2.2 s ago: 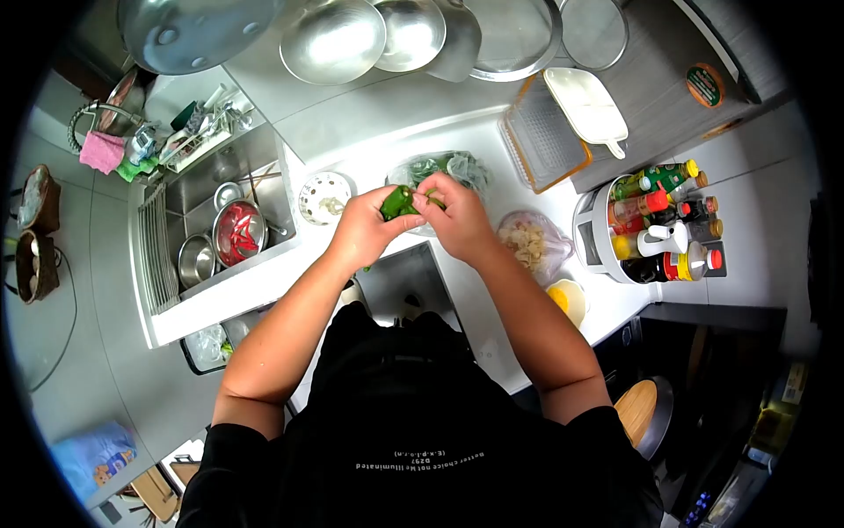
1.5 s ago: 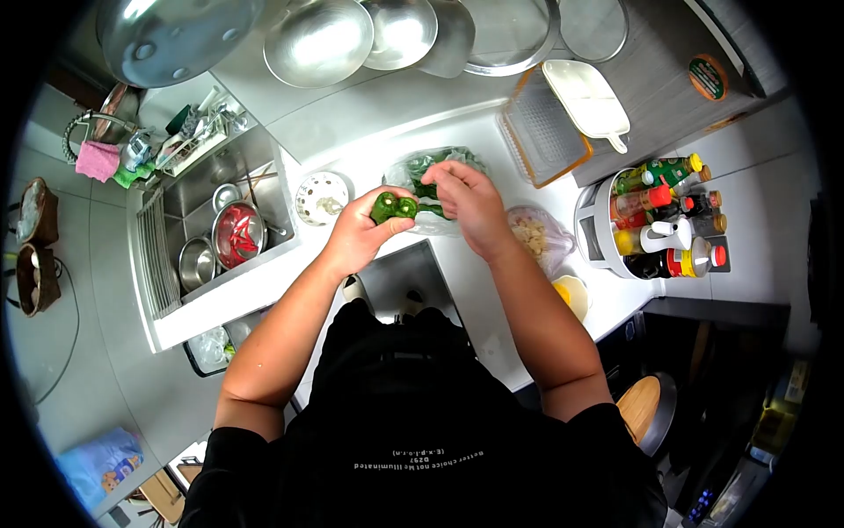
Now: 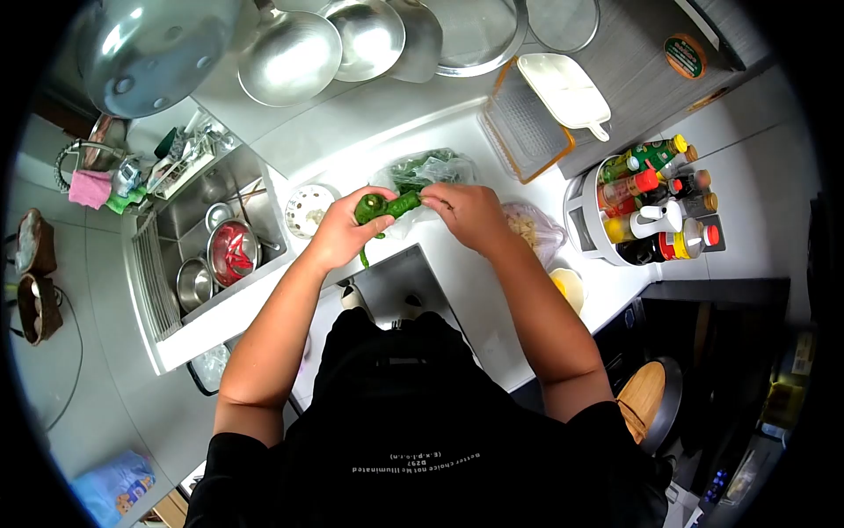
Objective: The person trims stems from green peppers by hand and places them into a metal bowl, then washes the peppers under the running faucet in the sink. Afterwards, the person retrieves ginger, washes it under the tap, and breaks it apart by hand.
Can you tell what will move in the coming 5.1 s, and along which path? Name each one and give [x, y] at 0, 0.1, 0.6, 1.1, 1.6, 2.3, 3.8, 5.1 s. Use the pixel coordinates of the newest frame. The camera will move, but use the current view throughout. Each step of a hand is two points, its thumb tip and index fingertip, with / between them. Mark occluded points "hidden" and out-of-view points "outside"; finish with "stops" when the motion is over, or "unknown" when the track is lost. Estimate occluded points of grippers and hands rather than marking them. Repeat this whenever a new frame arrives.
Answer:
bunch of green peppers: [382, 209] [383, 209] [382, 220] [335, 210] [358, 215] [378, 214] [328, 219] [240, 250]
clear plastic bag of peppers: [426, 177] [426, 177] [426, 177] [397, 185] [413, 182] [432, 190] stops
left hand: [392, 222]/[392, 201] [392, 225]/[389, 203] [395, 227]/[393, 210] [337, 197]/[335, 189] [364, 209]/[360, 203] [388, 219]/[381, 214] [305, 216]/[307, 201] [173, 377]/[176, 371]
right hand: [427, 202]/[425, 192] [422, 206]/[424, 199] [415, 199]/[419, 219] [417, 162]/[405, 157] [412, 175]/[411, 188] [492, 150]/[478, 147] [319, 200]/[320, 193] [173, 362]/[181, 362]

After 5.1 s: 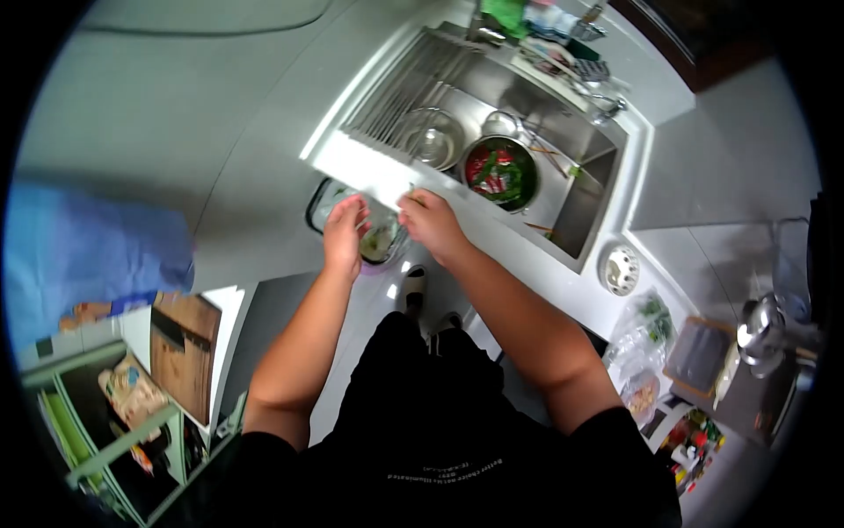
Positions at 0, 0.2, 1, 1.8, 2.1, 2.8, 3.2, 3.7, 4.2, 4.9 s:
long green pepper: hidden hidden [499, 310] [499, 310] [499, 310] [503, 335] [608, 390] [650, 346] [667, 323] [662, 299]
clear plastic bag of peppers: [641, 330] [641, 330] [641, 330] [641, 330] [641, 330] [641, 330] [641, 330] [641, 330] [650, 335] [658, 323]
left hand: [354, 201]/[359, 197] [312, 241]/[315, 236] [384, 192]/[367, 164] [470, 350]/[488, 340] [471, 326]/[485, 317] [495, 342]/[517, 337] [600, 397]/[602, 386] [653, 358]/[652, 350] [665, 329]/[666, 324] [662, 308]/[665, 299]
right hand: [398, 202]/[399, 209] [360, 204]/[378, 188] [463, 308]/[458, 300] [492, 359]/[508, 355] [490, 335]/[504, 331] [500, 340]/[507, 335] [611, 415]/[626, 410] [644, 366]/[649, 356] [655, 353]/[665, 345] [673, 352]/[679, 343]

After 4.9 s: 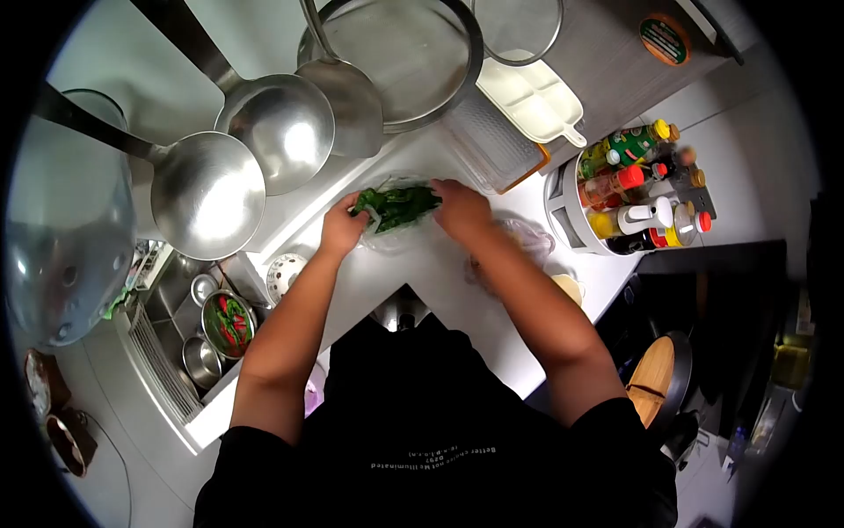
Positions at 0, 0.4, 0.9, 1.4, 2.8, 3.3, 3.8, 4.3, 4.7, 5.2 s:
long green pepper: [361, 205] [343, 205] [392, 195] [330, 210] hidden hidden hidden hidden hidden hidden
bunch of green peppers: [400, 203] [399, 198] [409, 206] [345, 213] [204, 373] [231, 464] [245, 482] [231, 475] [243, 473] [246, 481]
clear plastic bag of peppers: [398, 211] [397, 214] [415, 228] [392, 220] stops
left hand: [365, 214]/[363, 198] [350, 218]/[344, 200] [410, 215]/[401, 193] [366, 217]/[353, 205] [194, 413]/[184, 402] [221, 488]/[217, 484] [226, 495]/[227, 493] [215, 497]/[214, 496] [229, 499]/[229, 498] [230, 509]/[229, 506]
right hand: [441, 204]/[437, 185] [421, 205]/[420, 202] [414, 221]/[416, 203] [420, 207]/[417, 202] [199, 413]/[189, 397] [209, 483]/[214, 483] [218, 471]/[209, 463] [207, 506]/[207, 505] [217, 501]/[220, 499] [205, 492]/[208, 489]

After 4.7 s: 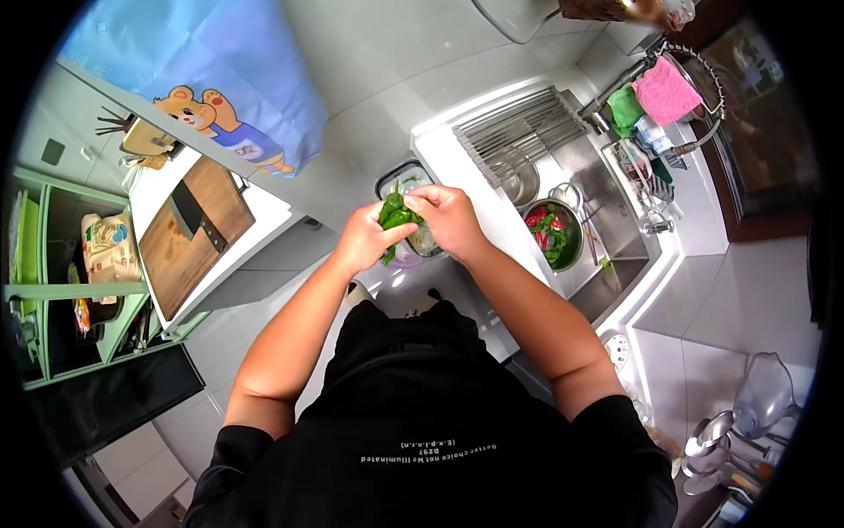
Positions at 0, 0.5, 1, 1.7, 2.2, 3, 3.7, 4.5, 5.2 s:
bunch of green peppers: [396, 216] [377, 210] [402, 213] [372, 199] [544, 212] [549, 238] stops
bunch of green peppers: hidden hidden hidden hidden hidden hidden [638, 444] [634, 425] [641, 459]
left hand: [414, 228]/[405, 220] [384, 216]/[381, 207] [412, 230]/[407, 220] [393, 175]/[395, 172] [594, 217]/[583, 212] [623, 371]/[629, 365] [625, 447]/[630, 444] [641, 416]/[653, 414] [658, 439]/[645, 450]
right hand: [409, 199]/[405, 201] [420, 175]/[417, 177] [402, 193]/[402, 191] [430, 193]/[434, 175] [563, 235]/[573, 222] [609, 396]/[620, 396] [611, 467]/[620, 461] [624, 431]/[630, 427] [632, 462]/[646, 459]

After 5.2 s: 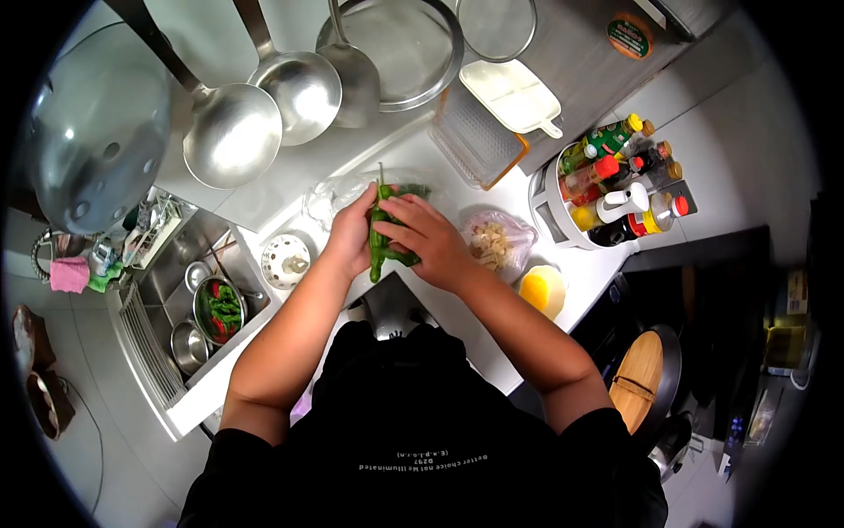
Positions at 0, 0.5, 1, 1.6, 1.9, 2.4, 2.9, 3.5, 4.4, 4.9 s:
bunch of green peppers: [385, 232] [400, 232] [387, 223] [378, 248] [322, 299] [254, 331] [222, 373] [181, 395] [209, 382] [206, 357]
left hand: [367, 182]/[399, 192] [392, 198]/[402, 199] [409, 228]/[375, 176] [393, 262]/[388, 250] [334, 309]/[326, 297] [248, 350]/[245, 336] [206, 396]/[198, 385] [151, 397]/[154, 391] [172, 372]/[176, 370] [171, 350]/[174, 348]
right hand: [394, 245]/[381, 226] [427, 226]/[422, 207] [423, 237]/[420, 211] [389, 246]/[398, 242] [319, 282]/[323, 296] [228, 350]/[221, 344] [182, 387]/[190, 390] [181, 331]/[176, 317] [223, 302]/[228, 302] [217, 313]/[217, 311]

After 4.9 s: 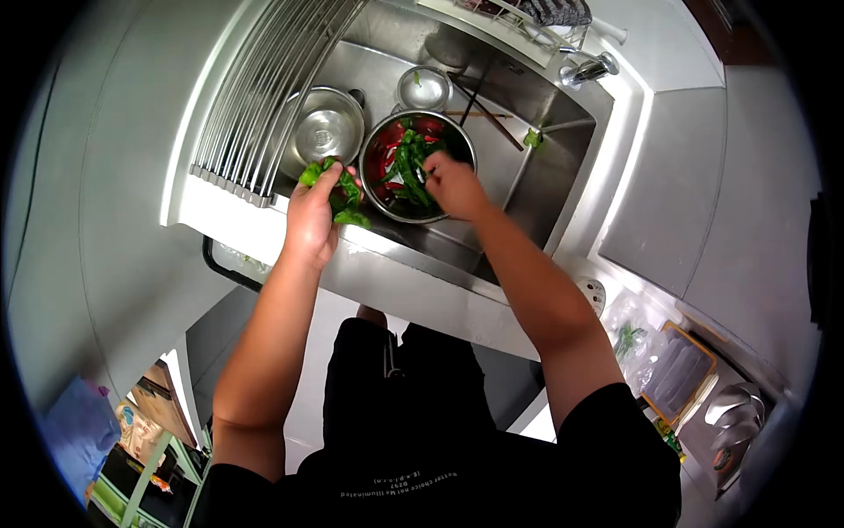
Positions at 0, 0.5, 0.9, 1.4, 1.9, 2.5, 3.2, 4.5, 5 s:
bunch of green peppers: [336, 189] [328, 195] [330, 192] [424, 164] [424, 164] [424, 164] [424, 164] [439, 114] [444, 132]
metal bowl with red chilies: [418, 165] [418, 165] [418, 165] [418, 165] [418, 165] [418, 165] [419, 163] [448, 90] [440, 108]
left hand: [337, 166]/[341, 163] [323, 163]/[329, 159] [320, 163]/[327, 159] [378, 175]/[382, 165] [185, 324]/[191, 308] [357, 259]/[371, 234] [321, 191]/[332, 180] [373, 62]/[368, 17] [466, 101]/[415, 48]
right hand: [427, 181]/[427, 177] [403, 194]/[404, 194] [400, 174]/[404, 169] [415, 217]/[415, 211] [221, 299]/[215, 283] [438, 305]/[457, 276] [456, 179]/[455, 196] [506, 144]/[499, 156] [481, 171]/[473, 175]

